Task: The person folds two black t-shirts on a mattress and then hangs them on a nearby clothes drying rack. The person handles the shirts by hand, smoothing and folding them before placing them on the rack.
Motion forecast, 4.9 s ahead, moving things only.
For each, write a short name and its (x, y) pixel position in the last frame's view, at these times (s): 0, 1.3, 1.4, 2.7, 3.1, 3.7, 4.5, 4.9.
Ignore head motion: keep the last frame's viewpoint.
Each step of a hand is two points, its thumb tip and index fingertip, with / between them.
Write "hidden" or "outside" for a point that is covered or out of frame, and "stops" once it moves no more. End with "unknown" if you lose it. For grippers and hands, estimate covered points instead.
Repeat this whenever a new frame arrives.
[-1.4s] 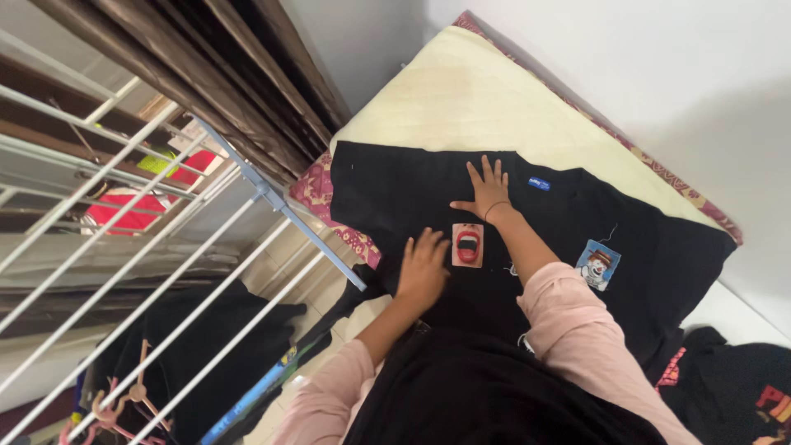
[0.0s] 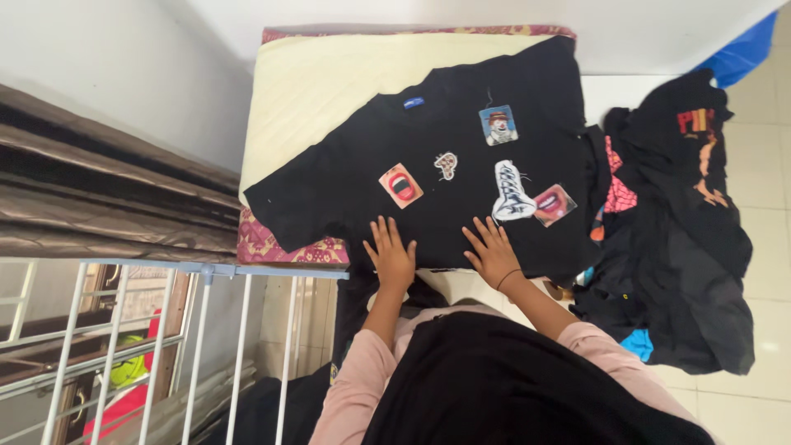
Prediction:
black t-shirt with picture patches: (451, 185) (452, 186) (455, 183) (458, 161) (452, 152) (453, 155) (469, 171) (467, 168)
left hand: (415, 241)/(389, 218) (393, 245)/(381, 242) (390, 228)/(377, 227) (451, 73)/(449, 67) (446, 67)/(432, 39) (456, 93)/(457, 73) (400, 191)/(367, 178) (382, 220)/(348, 213)
right hand: (466, 254)/(465, 228) (568, 239)/(581, 243) (572, 239)/(586, 243) (504, 158)/(519, 129) (476, 79)/(486, 58) (504, 85)/(512, 76) (563, 219)/(582, 206) (592, 189)/(602, 190)

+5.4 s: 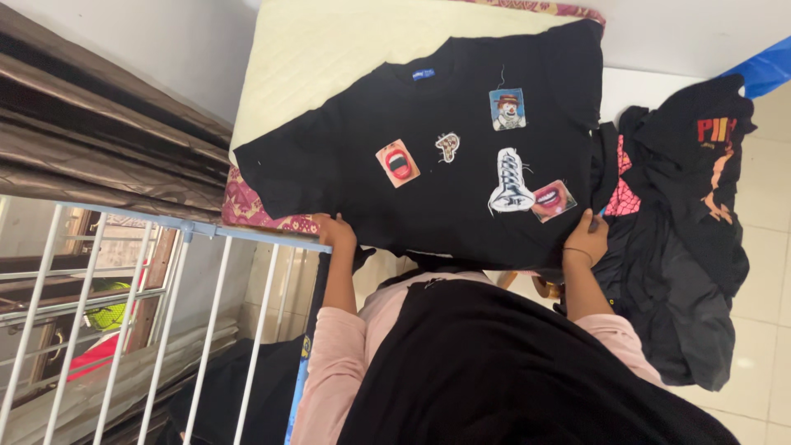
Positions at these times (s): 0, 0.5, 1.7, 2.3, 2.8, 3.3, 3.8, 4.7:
black t-shirt with picture patches: (450, 167) (449, 169) (443, 180) (447, 166) (444, 146) (439, 143) (445, 157) (450, 224)
left hand: (339, 215)/(325, 219) (344, 210)/(331, 209) (331, 221)/(318, 216) (350, 96)/(331, 92) (406, 93)/(376, 73) (402, 89)/(372, 56) (403, 121)/(389, 110) (406, 232)/(400, 216)
right hand: (587, 205)/(596, 214) (563, 223)/(581, 219) (573, 250)/(571, 249) (584, 246)/(589, 254) (523, 67)/(531, 40) (476, 73)/(485, 33) (487, 108)/(493, 108) (502, 231)/(507, 222)

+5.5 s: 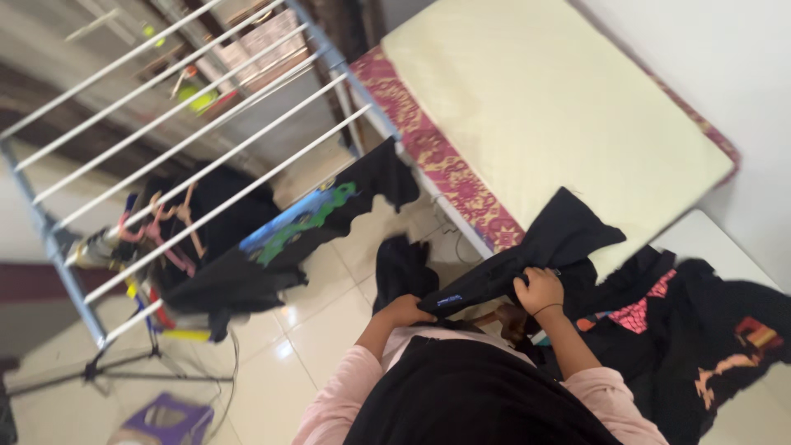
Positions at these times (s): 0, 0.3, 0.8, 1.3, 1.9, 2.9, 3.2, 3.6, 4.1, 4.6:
black t-shirt with picture patches: (507, 274) (464, 299) (372, 321) (289, 283) (274, 313) (306, 225) (313, 234) (294, 247) (289, 259) (297, 269)
left hand: (434, 321)/(424, 309) (400, 339)/(394, 326) (299, 323)/(301, 316) (227, 338)/(204, 315) (191, 388)/(169, 368) (270, 280)/(258, 278) (272, 291)/(267, 296) (273, 294)/(272, 298) (268, 300)/(261, 306) (261, 289)/(256, 296)
right hand: (518, 277)/(524, 274) (477, 289)/(493, 266) (399, 303)/(402, 298) (373, 250)/(361, 231) (348, 266)/(334, 250) (350, 243)/(356, 232) (358, 267)/(367, 268) (341, 265)/(351, 264) (326, 256)/(323, 237) (334, 239)/(335, 228)

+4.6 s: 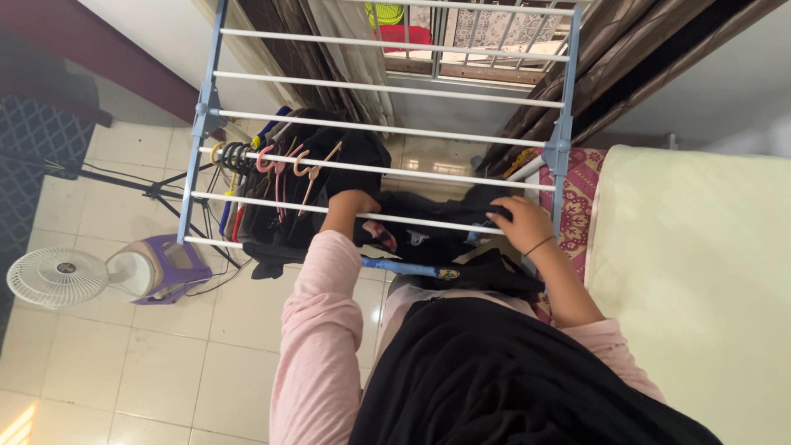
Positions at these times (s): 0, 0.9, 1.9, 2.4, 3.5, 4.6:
black t-shirt with picture patches: (426, 216) (473, 160) (454, 177) (450, 174) (420, 175) (428, 181)
left hand: (379, 212)/(368, 214) (337, 127)/(334, 116) (382, 142)/(369, 148) (357, 161)/(347, 165) (319, 149)/(312, 142) (298, 157)/(300, 146)
right hand: (490, 216)/(493, 204) (608, 157)/(628, 150) (542, 178)/(530, 178) (545, 134)/(559, 111) (505, 184)/(531, 164) (566, 200)/(556, 199)

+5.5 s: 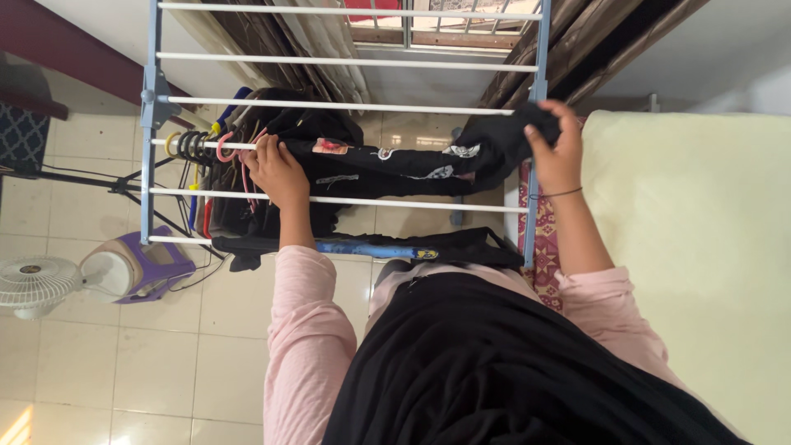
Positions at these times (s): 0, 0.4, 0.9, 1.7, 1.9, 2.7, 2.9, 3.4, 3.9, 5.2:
black t-shirt with picture patches: (395, 167) (394, 172) (392, 183) (386, 172) (396, 174) (389, 191) (390, 192) (395, 191) (389, 191) (389, 180)
left hand: (282, 143)/(275, 135) (289, 151)/(290, 141) (307, 152)/(298, 158) (310, 169)/(288, 143) (317, 173)/(294, 142) (322, 184)/(300, 150) (321, 185)/(299, 150) (319, 186)/(298, 149) (313, 180)/(279, 146) (302, 164)/(278, 156)
right hand: (524, 127)/(540, 100) (492, 160)/(499, 144) (477, 153)/(490, 152) (494, 166)/(502, 150) (517, 163)/(518, 153) (470, 201)/(480, 173) (475, 196)/(483, 175) (483, 186)/(486, 173) (493, 187)/(490, 173) (483, 193)/(485, 191)

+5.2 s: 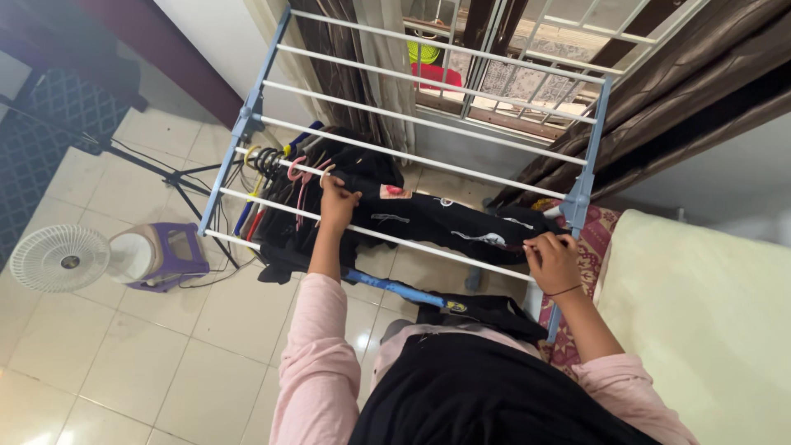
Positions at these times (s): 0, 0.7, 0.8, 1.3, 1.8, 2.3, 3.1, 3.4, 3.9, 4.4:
left hand: (358, 194)/(340, 184) (352, 194)/(335, 179) (351, 193)/(337, 179) (379, 198)/(380, 187) (378, 201)/(377, 189) (382, 211)/(383, 197) (397, 195)/(382, 176) (400, 165)/(375, 178) (383, 165)/(375, 173) (359, 176)/(356, 173)
right hand: (526, 249)/(528, 248) (515, 246)/(515, 245) (513, 246)/(513, 243) (523, 230)/(527, 226) (529, 232)/(533, 229) (531, 230)/(535, 227) (518, 231)/(529, 216) (516, 232)/(529, 217) (536, 229)/(554, 225) (536, 223)/(547, 232)

